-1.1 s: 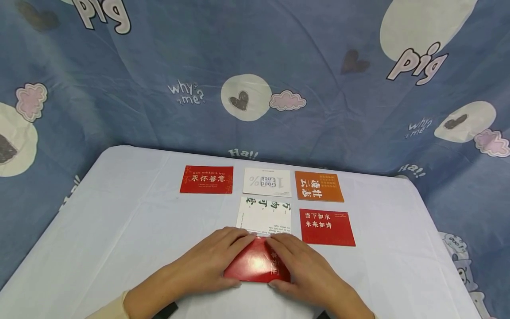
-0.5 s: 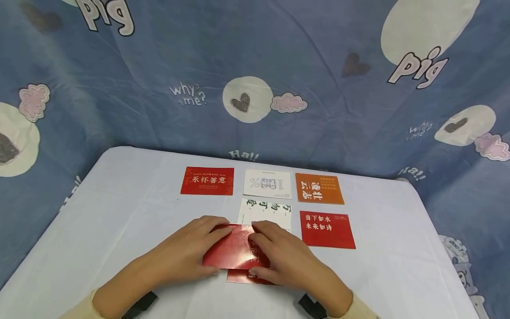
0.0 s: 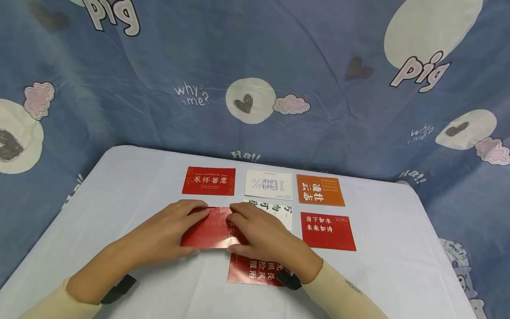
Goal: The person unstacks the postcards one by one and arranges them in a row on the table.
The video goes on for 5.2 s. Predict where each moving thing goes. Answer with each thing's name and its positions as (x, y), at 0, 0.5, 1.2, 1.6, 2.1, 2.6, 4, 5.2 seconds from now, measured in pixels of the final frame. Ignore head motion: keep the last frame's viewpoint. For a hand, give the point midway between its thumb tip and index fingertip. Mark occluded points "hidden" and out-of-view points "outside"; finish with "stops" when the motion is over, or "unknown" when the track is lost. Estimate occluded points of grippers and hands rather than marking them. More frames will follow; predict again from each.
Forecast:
red postcard with faint pattern and small lettering: (212, 228) (202, 219) stops
red postcard with large white characters: (257, 265) (257, 265) (257, 265) (257, 265) (257, 265) (258, 262) (257, 264) (220, 265)
left hand: (198, 229) (188, 220) (189, 217) (190, 217) (209, 229) (233, 254) (233, 263) (198, 265)
right hand: (221, 232) (210, 223) (210, 221) (210, 221) (226, 225) (255, 257) (263, 266) (231, 267)

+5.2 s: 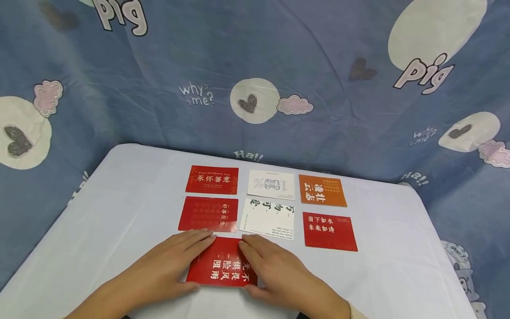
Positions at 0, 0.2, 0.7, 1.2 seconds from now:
red postcard with large white characters: (224, 261) (212, 261) (197, 264) (194, 263)
left hand: (201, 262) (191, 262) (177, 267) (175, 266)
right hand: (234, 264) (224, 263) (208, 265) (205, 265)

